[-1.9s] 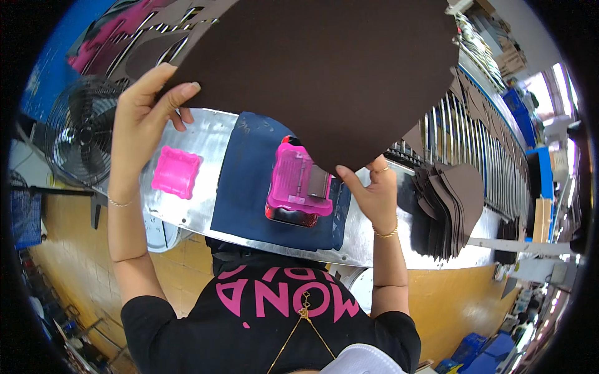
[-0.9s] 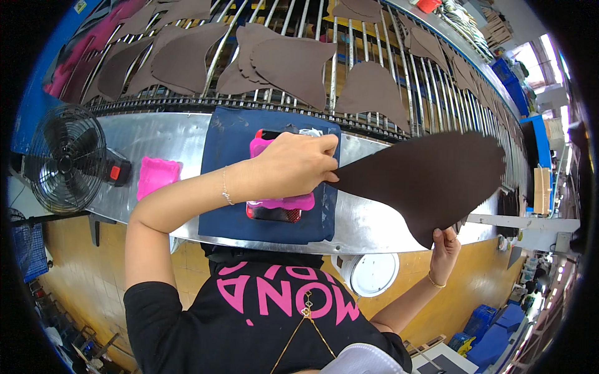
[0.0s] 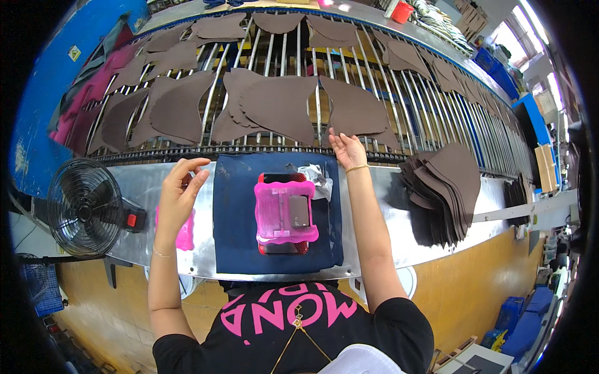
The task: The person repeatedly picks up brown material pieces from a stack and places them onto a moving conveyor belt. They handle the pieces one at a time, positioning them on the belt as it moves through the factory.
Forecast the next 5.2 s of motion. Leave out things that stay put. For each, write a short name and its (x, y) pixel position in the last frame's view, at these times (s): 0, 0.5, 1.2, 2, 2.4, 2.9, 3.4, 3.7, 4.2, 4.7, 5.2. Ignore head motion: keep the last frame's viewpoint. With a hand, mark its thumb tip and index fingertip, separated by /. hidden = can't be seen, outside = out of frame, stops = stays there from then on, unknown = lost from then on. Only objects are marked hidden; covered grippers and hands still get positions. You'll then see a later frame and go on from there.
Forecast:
brown material piece: (456, 173) (456, 173) (456, 171) (350, 95) (264, 114) (353, 206) (415, 160) (359, 140) (370, 99) (344, 107) (329, 101)
left hand: (208, 173)/(208, 162) (224, 171)/(224, 160) (221, 176)/(223, 168) (245, 145)/(232, 112) (145, 170)/(144, 160) (263, 195)/(264, 188) (386, 103)/(380, 97) (392, 67)/(385, 68) (372, 47)/(385, 27) (210, 142)/(196, 108) (205, 156)/(187, 130)
right hand: (342, 134)/(344, 128) (472, 186)/(472, 187) (461, 200)/(474, 212) (415, 165)/(419, 157) (299, 198)/(301, 189) (381, 220)/(378, 216) (462, 198)/(469, 185) (401, 148)/(390, 137) (377, 123)/(376, 120) (372, 119)/(379, 126) (462, 208)/(469, 219)

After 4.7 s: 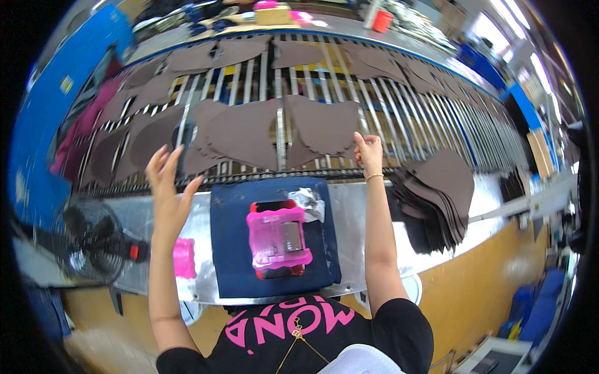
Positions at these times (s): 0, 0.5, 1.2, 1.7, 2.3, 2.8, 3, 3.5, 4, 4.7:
brown material piece: (326, 126) (311, 122) (311, 122) (311, 122) (311, 122) (311, 122) (311, 122) hidden hidden hidden
brown material piece: (447, 176) (444, 174) (452, 146) (252, 137) (272, 204) (417, 224) (404, 200) (323, 123) (318, 129) (315, 128)
brown material piece: hidden hidden (444, 184) (444, 184) (444, 184) (444, 184) (444, 184) (444, 184) (451, 173) (331, 115)
left hand: (198, 178)/(180, 147) (195, 191)/(176, 167) (234, 195)/(211, 160) (170, 197)/(174, 186) (197, 228)/(194, 225) (327, 235)/(328, 223) (386, 181)/(380, 160) (283, 115)/(281, 113) (286, 126)/(287, 126) (264, 170)/(264, 154)
right hand: (355, 134)/(363, 139) (456, 208)/(465, 217) (483, 176)/(484, 166) (322, 211)/(327, 197) (338, 227)/(332, 225) (452, 232)/(456, 222) (469, 223)/(469, 216) (455, 210)/(462, 214) (458, 212)/(472, 214) (398, 184)/(399, 173)

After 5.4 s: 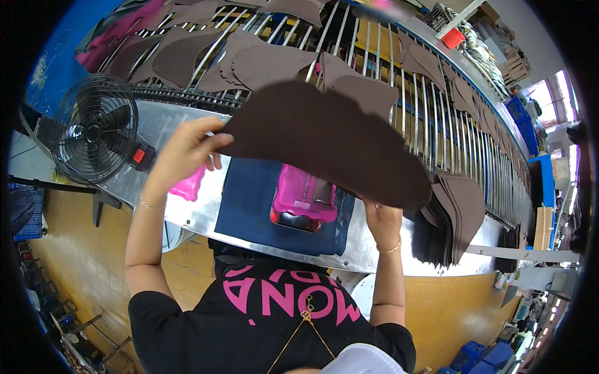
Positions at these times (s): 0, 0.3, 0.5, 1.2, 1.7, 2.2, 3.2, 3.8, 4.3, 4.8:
brown material piece: (323, 140) (379, 198) (428, 223) outside (274, 8) (237, 13) stops
brown material piece: (466, 201) (466, 201) (466, 201) (466, 201) (466, 201) (466, 201) (467, 205) (413, 95) (310, 90) (406, 200)
left hand: (226, 139)/(228, 139) (302, 171)/(304, 165) (341, 192)/(340, 185) (228, 128)/(229, 113) (230, 134)/(235, 122) (215, 119)/(221, 106) (226, 117)/(230, 106) (296, 112)/(300, 97) (181, 118)/(184, 108) (309, 169)/(309, 162)
right hand: (363, 195)/(362, 190) (401, 226)/(400, 223) (457, 245)/(456, 243) (302, 17)/(305, 12) (305, 22)/(308, 18) (330, 32)/(334, 29) (462, 240)/(468, 248) (452, 186)/(449, 179) (330, 183)/(335, 179) (402, 233)/(402, 233)

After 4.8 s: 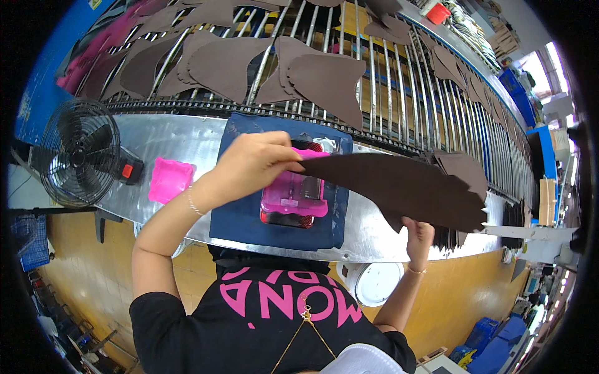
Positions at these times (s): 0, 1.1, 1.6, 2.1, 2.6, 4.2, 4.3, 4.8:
brown material piece: (402, 187) (372, 73) stops
brown material piece: (465, 170) (465, 170) (464, 179) (471, 187) (341, 78) (424, 94) (401, 93) (386, 107)
left hand: (294, 166)/(294, 158) (221, 139)/(220, 122) (244, 125)/(250, 114) (235, 133)/(240, 119) (238, 110)/(241, 91) (280, 129)/(284, 110) (242, 128)/(243, 110) (227, 128)/(225, 107)
right hand: (402, 220)/(403, 221) (407, 134)/(403, 138) (458, 214)/(464, 222) (475, 220)/(483, 217) (391, 167)/(403, 147) (458, 137)/(461, 131) (436, 125)/(438, 121) (434, 122)/(440, 118)

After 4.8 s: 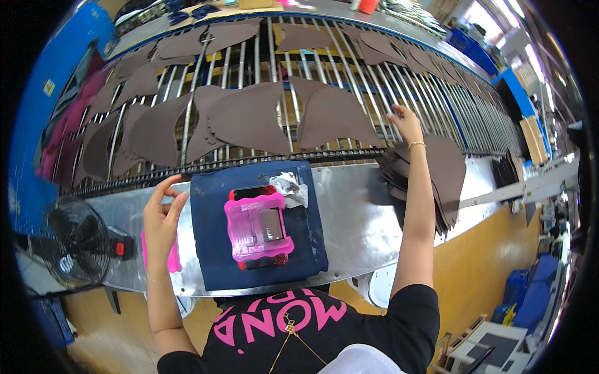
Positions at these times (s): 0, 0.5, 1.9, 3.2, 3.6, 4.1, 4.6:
brown material piece: (445, 168) (440, 164) (223, 176) (347, 96) (316, 97) (306, 100) (306, 100)
brown material piece: hidden hidden (433, 167) (433, 167) (433, 167) (436, 165) (425, 150)
left hand: (184, 197)/(178, 178) (197, 186)/(194, 167) (141, 218)/(141, 212) (355, 39)/(364, 1) (191, 138)/(178, 95) (183, 164)/(170, 134) (198, 181)/(180, 144)
right hand: (388, 115)/(394, 107) (444, 196)/(455, 201) (299, 211)/(290, 207) (351, 124)/(355, 117) (329, 114)/(331, 118) (443, 195)/(456, 202) (449, 178)/(454, 167)

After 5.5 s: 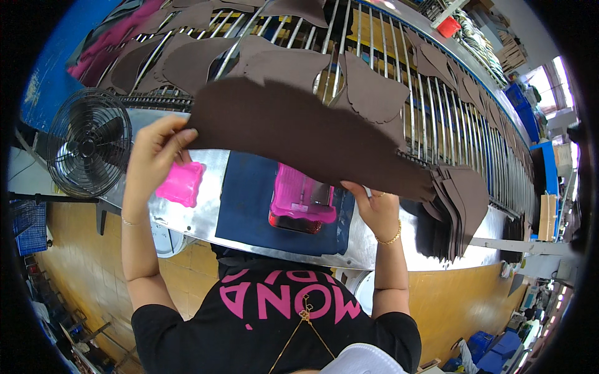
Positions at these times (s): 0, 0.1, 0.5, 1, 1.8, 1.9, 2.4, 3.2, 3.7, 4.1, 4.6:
brown material piece: (304, 133) (318, 156) (419, 234) (421, 136) (372, 104) stops
brown material piece: (470, 192) (470, 192) (470, 192) (470, 192) (459, 199) (462, 201) (489, 155) (293, 132) (384, 211) (434, 99) (256, 5)
left hand: (190, 134)/(191, 132) (217, 149)/(214, 149) (331, 195)/(329, 191) (410, 84)/(410, 83) (352, 97)/(342, 85) (352, 96)/(342, 81) (303, 93)/(305, 74) (179, 133)/(181, 129) (316, 186)/(318, 181) (281, 139)/(283, 112) (231, 135)/(230, 116)
right hand: (348, 182)/(346, 171) (366, 193)/(362, 185) (436, 246)/(441, 237) (481, 214)/(484, 210) (458, 233)/(464, 244) (461, 235)/(466, 240) (491, 207)/(492, 203) (339, 184)/(335, 175) (418, 236)/(420, 232) (464, 166)/(467, 154) (283, 19)/(285, 13)

